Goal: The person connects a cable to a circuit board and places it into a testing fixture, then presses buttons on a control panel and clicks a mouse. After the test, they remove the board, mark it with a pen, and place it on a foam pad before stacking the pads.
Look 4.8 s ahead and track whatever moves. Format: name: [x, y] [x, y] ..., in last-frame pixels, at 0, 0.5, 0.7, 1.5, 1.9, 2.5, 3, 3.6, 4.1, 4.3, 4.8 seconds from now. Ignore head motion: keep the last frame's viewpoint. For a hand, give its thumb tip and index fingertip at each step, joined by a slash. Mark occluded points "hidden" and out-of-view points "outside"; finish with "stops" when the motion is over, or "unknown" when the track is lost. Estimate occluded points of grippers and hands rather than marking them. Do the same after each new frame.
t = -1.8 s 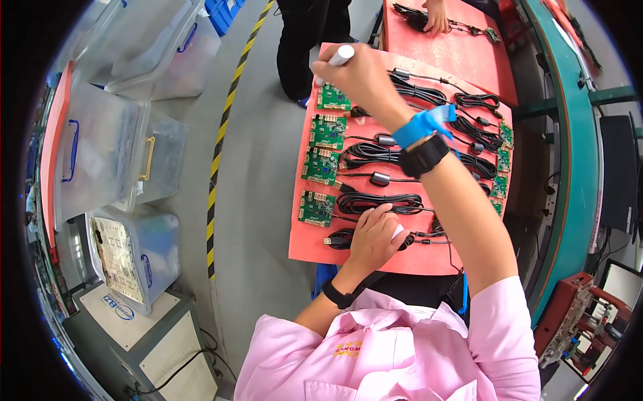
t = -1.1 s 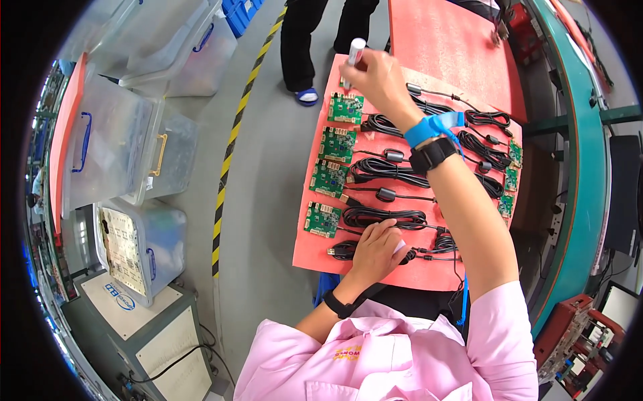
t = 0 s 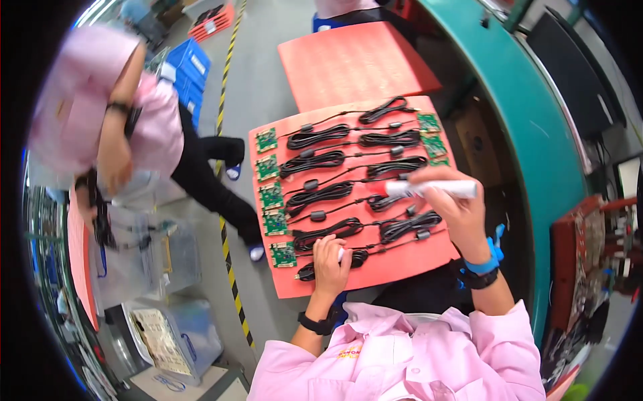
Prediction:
white marker pen with red tip: [427, 188] [542, 360] [529, 386] [518, 387] [514, 385] [516, 384] [518, 392] outside [531, 400] [540, 386] hidden
white and red marker cap: [341, 255] [507, 304] [519, 338] [505, 333] [497, 350] [500, 340] [511, 353] [544, 382] [547, 391] [553, 374] hidden
left hand: [354, 253]/[348, 246] [502, 314]/[511, 304] [512, 346]/[525, 339] [501, 337]/[508, 335] [493, 350]/[502, 346] [500, 345]/[502, 336] [519, 359]/[500, 348] [533, 330]/[523, 330] [531, 325]/[526, 330] [529, 322]/[529, 329] [527, 319]/[528, 326]
right hand: [427, 189]/[412, 182] [546, 364]/[543, 353] [528, 388]/[532, 379] [521, 386]/[518, 384] [516, 390]/[514, 381] [523, 382]/[517, 379] [524, 389]/[519, 386] outside outside/[532, 397] [532, 391]/[539, 385] [521, 383]/[529, 380]

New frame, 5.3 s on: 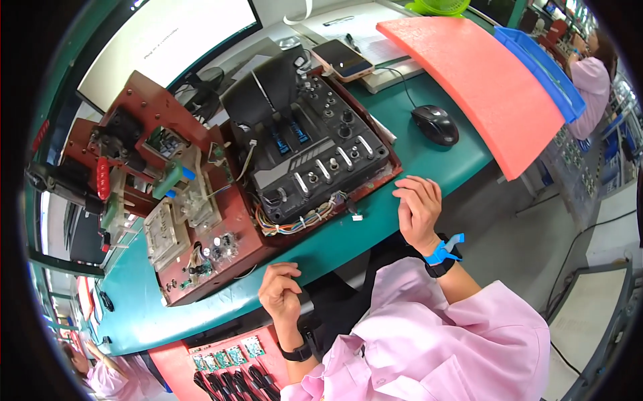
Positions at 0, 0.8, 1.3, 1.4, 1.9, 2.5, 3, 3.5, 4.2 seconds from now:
left hand: [291, 282]/[294, 285] [309, 268]/[308, 270] [299, 262]/[299, 272] [302, 261]/[301, 272] [318, 251]/[309, 270] [319, 249]/[311, 268] [314, 258]/[303, 272] [264, 387]/[249, 394] [265, 388]/[254, 396]
right hand: [406, 197]/[400, 193] [409, 196]/[403, 192] [412, 192]/[410, 184] [407, 193]/[405, 187] [416, 178]/[414, 174] [338, 239]/[345, 244] [314, 241]/[322, 244] [309, 243]/[321, 245] [300, 268]/[314, 266]

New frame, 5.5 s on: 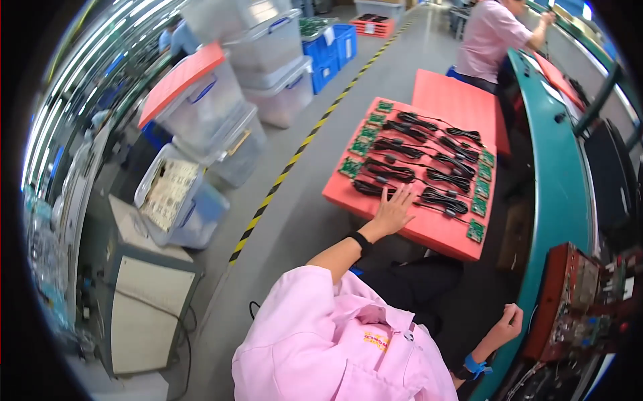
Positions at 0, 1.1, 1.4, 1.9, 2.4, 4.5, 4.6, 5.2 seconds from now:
dented pink foam pad: [179, 80] [179, 80] [179, 80] [195, 67] [195, 68] [444, 174] [444, 178] [448, 167]
left hand: [411, 215]/[411, 190] [228, 104]/[219, 87] [229, 73]/[217, 70] [209, 59]/[206, 65] [208, 62]/[207, 67] [366, 196]/[362, 192] [353, 180]/[348, 173] [324, 135]/[324, 143]
right hand: [513, 305]/[507, 308] [361, 173]/[367, 156] [359, 176]/[366, 160] [360, 181]/[367, 166] [360, 182]/[367, 167] [476, 244]/[478, 238] [479, 246]/[480, 242] [514, 230]/[519, 222]

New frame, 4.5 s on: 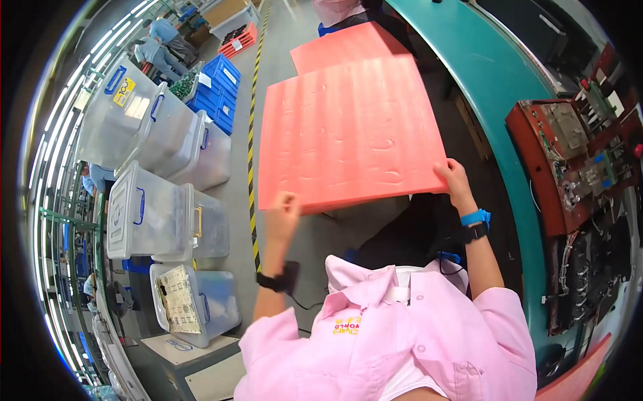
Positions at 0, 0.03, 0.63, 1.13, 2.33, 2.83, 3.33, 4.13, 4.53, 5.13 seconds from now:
left hand: [304, 202]/[299, 200] [286, 196]/[279, 193] [240, 178]/[246, 182] [273, 203]/[276, 206] [263, 196]/[265, 194] [257, 192]/[263, 192] [254, 188]/[258, 187] [253, 195]/[255, 189] stops
right hand: [432, 168]/[432, 160] [438, 167]/[438, 161] [458, 131]/[460, 119] [444, 160]/[447, 151] [433, 159]/[436, 156] [431, 159]/[430, 158] [425, 157]/[425, 160] [432, 146]/[434, 139] [429, 151]/[433, 145] [423, 155]/[424, 155]

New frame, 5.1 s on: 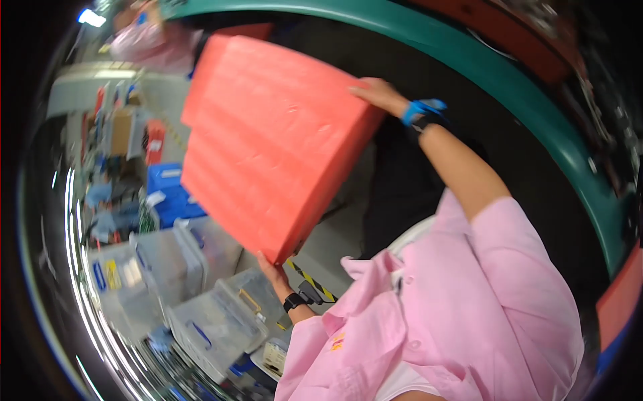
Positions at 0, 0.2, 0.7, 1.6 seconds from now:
dented pink foam pad: [266, 138] [272, 136] [253, 135] [253, 135]
left hand: [256, 253]/[257, 244] [264, 245]/[261, 241] [281, 126]/[262, 117] [286, 122]/[268, 115]
right hand: [349, 92]/[354, 88] [359, 78]/[365, 59] [315, 182]/[296, 155] unknown

